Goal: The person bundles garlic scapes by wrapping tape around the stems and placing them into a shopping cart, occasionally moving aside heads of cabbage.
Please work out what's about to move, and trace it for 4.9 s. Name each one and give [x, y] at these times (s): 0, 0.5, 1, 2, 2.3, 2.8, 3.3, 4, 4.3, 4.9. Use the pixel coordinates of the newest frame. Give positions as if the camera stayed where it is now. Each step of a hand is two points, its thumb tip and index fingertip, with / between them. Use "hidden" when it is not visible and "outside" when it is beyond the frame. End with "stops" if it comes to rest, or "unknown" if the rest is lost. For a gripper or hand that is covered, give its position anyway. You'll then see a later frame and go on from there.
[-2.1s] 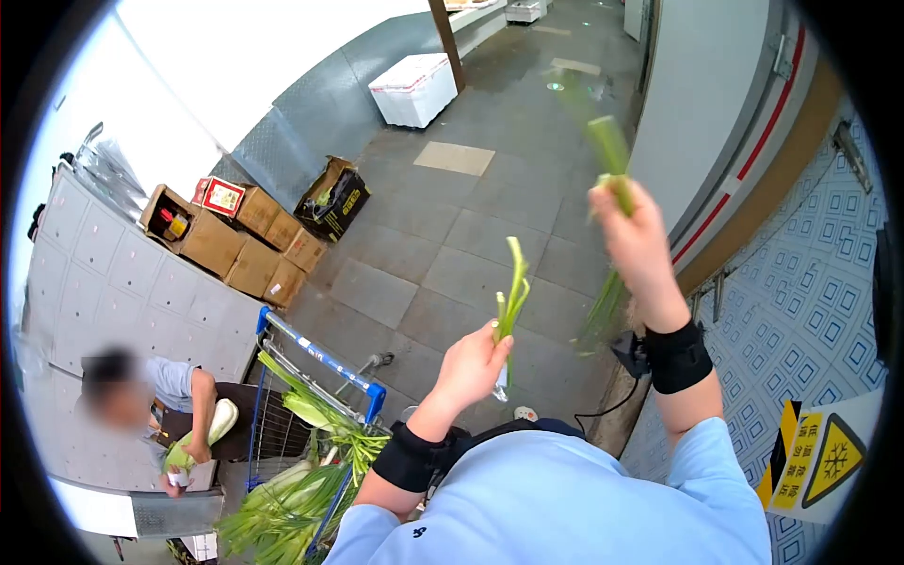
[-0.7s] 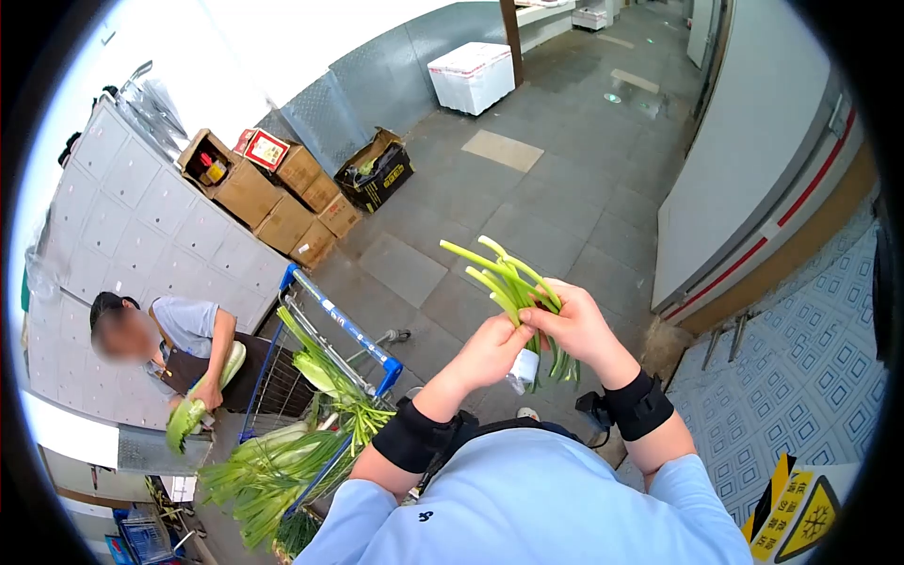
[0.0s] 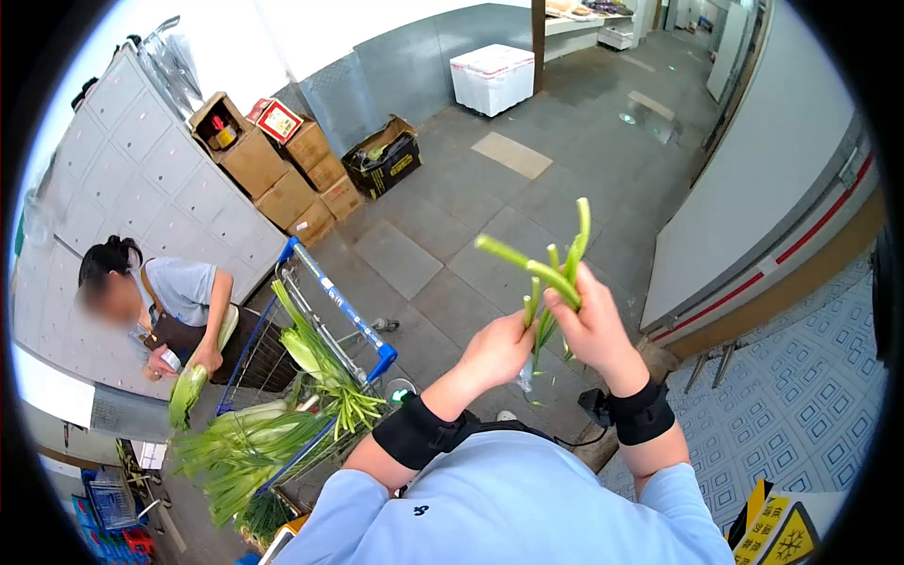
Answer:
bunch of green garlic scapes: [554, 290] [535, 288] [522, 307] [511, 301] [505, 303] [513, 299] [497, 302] [509, 307] [529, 312] [504, 336]
roll of clear tape: [525, 370] [521, 378] [516, 374] [520, 366] [519, 359] [524, 365] [516, 355] [519, 369] hidden hidden
left hand: [537, 325]/[530, 331] [532, 335]/[527, 331] [524, 334]/[523, 329] [520, 321]/[535, 313] [514, 318]/[527, 310] [528, 334]/[531, 329] [511, 319]/[518, 319] [525, 328]/[526, 325] [523, 348]/[527, 329] [464, 319]/[442, 268]
right hand: [546, 295]/[561, 290] [531, 299]/[544, 288] [519, 322]/[525, 310] [515, 313]/[504, 302] [508, 318]/[501, 306] [509, 312]/[508, 303] [517, 328]/[525, 326] [506, 334]/[511, 302] [499, 332]/[512, 317] [500, 345]/[514, 332]

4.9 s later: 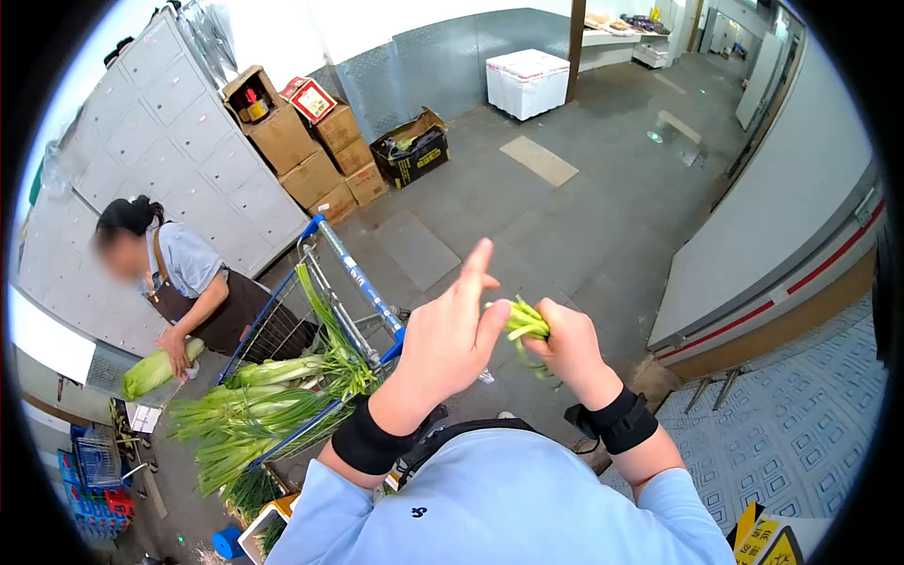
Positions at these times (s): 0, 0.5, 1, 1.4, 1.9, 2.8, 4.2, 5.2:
bunch of green garlic scapes: [530, 326] [504, 340] [494, 351] [495, 352] [512, 311] [519, 344] [518, 332] [420, 397]
left hand: [502, 300]/[484, 249] [492, 327]/[489, 305] [472, 322]/[467, 303] [476, 331]/[477, 310] [528, 358]/[532, 335] [526, 361]/[523, 351] [522, 312]/[515, 312] [404, 384]/[404, 376]
right hand: [525, 335]/[540, 323] [496, 351]/[512, 333] [491, 367]/[502, 345] [490, 364]/[504, 354] [483, 326]/[486, 320] [490, 338]/[465, 287] [521, 350]/[522, 327] [413, 402]/[420, 381]

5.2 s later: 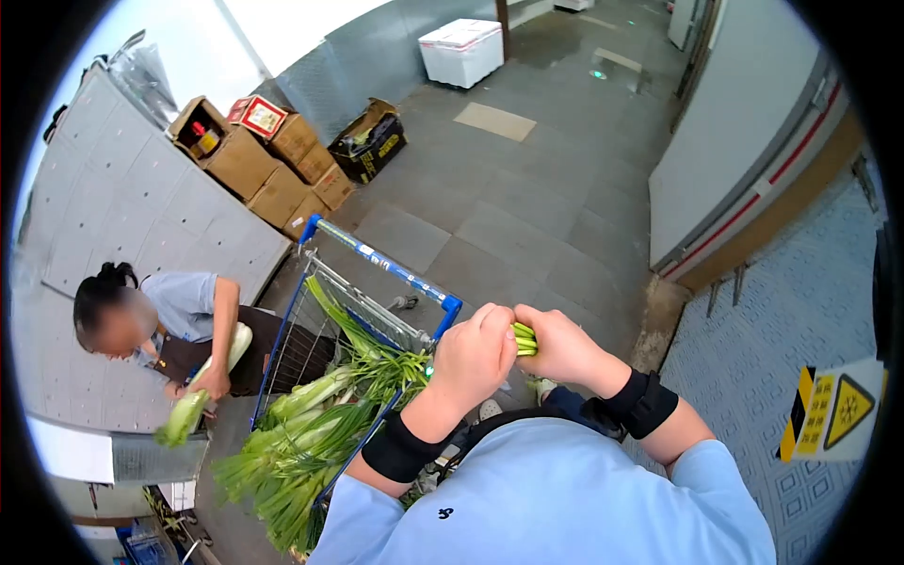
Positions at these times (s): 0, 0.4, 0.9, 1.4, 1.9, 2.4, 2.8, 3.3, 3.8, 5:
bunch of green garlic scapes: [524, 340] [511, 358] [531, 324] [533, 323] [526, 341] [529, 336] [569, 285] [542, 286] [561, 283] [528, 326]
roll of clear tape: hidden hidden [502, 363] [500, 333] [497, 345] [494, 357] [480, 317] [524, 323] [536, 318] [522, 364]
left hand: [510, 329]/[507, 322] [503, 339]/[497, 336] [534, 339]/[519, 290] [530, 331]/[509, 264] [513, 321]/[513, 298] [523, 336]/[521, 324] [457, 259]/[470, 246] [510, 325]/[516, 286] [503, 319]/[500, 303] [474, 237]/[471, 234]
right hand: [512, 352]/[513, 327] [497, 360]/[492, 308] [520, 342]/[529, 335] [523, 346]/[530, 340] [519, 356]/[525, 347] [520, 364]/[523, 344] [544, 307]/[546, 299] [529, 328]/[518, 300] [544, 323]/[536, 301] [531, 365]/[527, 363]

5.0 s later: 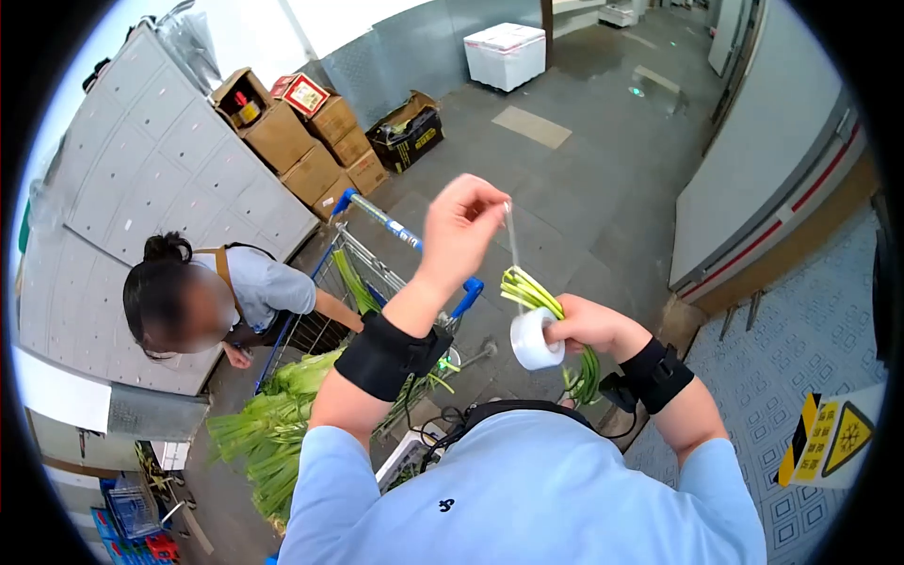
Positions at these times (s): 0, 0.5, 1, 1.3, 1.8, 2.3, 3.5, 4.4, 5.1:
bunch of green garlic scapes: [547, 302] [570, 281] [571, 295] [577, 329] [584, 335] [584, 362] [579, 344] [572, 365] [590, 349]
roll of clear tape: [537, 339] [544, 298] [555, 329] [563, 363] [570, 394] [582, 396] [573, 387] [577, 400] [570, 381]
left hand: [505, 207]/[503, 204] [489, 276]/[496, 272] [539, 335]/[542, 314] [534, 374]/[539, 363] [571, 383]/[574, 374] [564, 357]/[566, 350] [554, 379]/[551, 373] [576, 344]/[572, 337] [576, 406]/[583, 362]
right hand: [546, 340]/[542, 339] [552, 299]/[548, 301] [559, 325]/[555, 325] [567, 366]/[565, 367] [581, 363]/[578, 366] [604, 375]/[590, 373] [587, 361]/[584, 351] [581, 372]/[570, 352] [584, 360]/[579, 341]

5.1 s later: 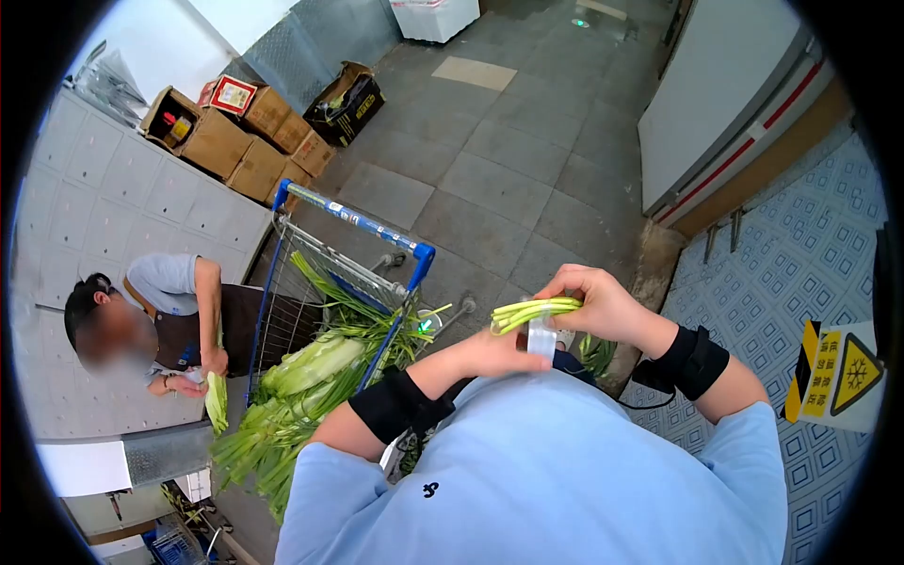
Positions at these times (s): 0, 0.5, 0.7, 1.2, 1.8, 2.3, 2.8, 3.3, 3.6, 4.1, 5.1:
bunch of green garlic scapes: [554, 307] [536, 327] [534, 322] [573, 255] [574, 291] [559, 310] [587, 233] [599, 267] [580, 318] [582, 346] [611, 255]
roll of clear tape: [540, 343] [514, 265] [523, 250] [539, 348] [525, 326] [518, 236] [555, 367] [522, 288] [531, 231] [538, 274] [550, 358]
left hand: [549, 371]/[552, 318] [518, 275]/[519, 234] [531, 267]/[530, 216] [534, 382]/[549, 314] [522, 354]/[524, 294] [521, 280]/[519, 200] [548, 409]/[572, 333] [520, 315]/[539, 259] [518, 265]/[562, 205] [535, 319]/[540, 240] [553, 357]/[567, 355]
right hand: [549, 321]/[539, 300] [542, 339]/[526, 324] [534, 334]/[532, 318] [562, 249]/[565, 244] [584, 306]/[570, 285] [550, 312]/[547, 304] [575, 224]/[571, 217] [604, 269]/[587, 261] [577, 323]/[569, 310] [576, 349]/[544, 339] [592, 244]/[592, 235]

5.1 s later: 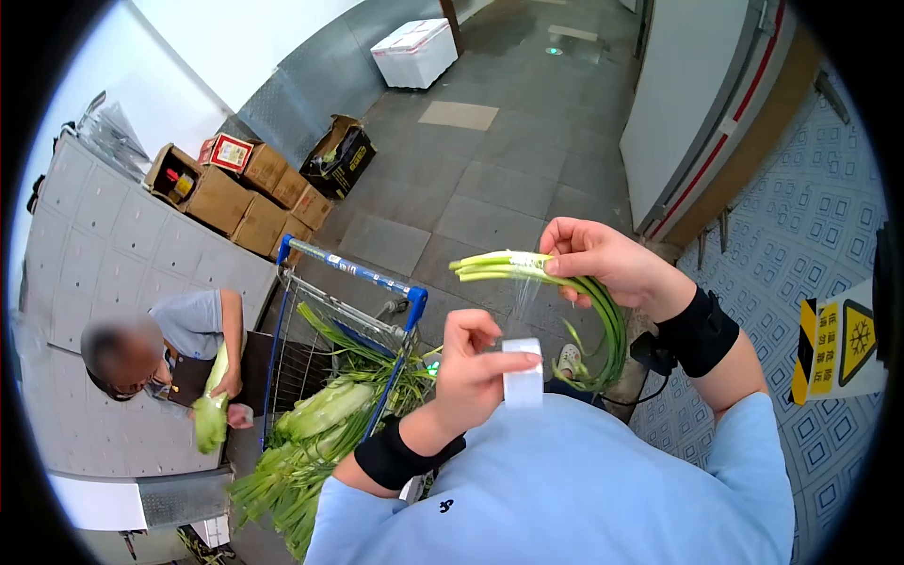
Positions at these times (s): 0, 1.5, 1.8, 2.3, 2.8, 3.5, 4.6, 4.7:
bunch of green garlic scapes: [565, 274] [597, 361] [563, 258] [551, 291] [561, 374] [589, 311] [550, 337] [547, 326]
roll of clear tape: [521, 373] [548, 308] [531, 394] [522, 340] [513, 288] [529, 312] [494, 245] [509, 247]
left hand: [527, 372]/[534, 367] [542, 273]/[564, 244] [534, 380]/[558, 357] [517, 331]/[536, 313] [501, 300]/[518, 291] [529, 292]/[541, 252] [477, 237]/[492, 215] [496, 233]/[518, 210]
right hand: [545, 267]/[546, 259] [533, 322]/[536, 316] [545, 248]/[550, 246] [551, 288]/[553, 282] [564, 373]/[563, 367] [536, 281]/[542, 278] [543, 334]/[540, 333] [537, 318]/[536, 317]

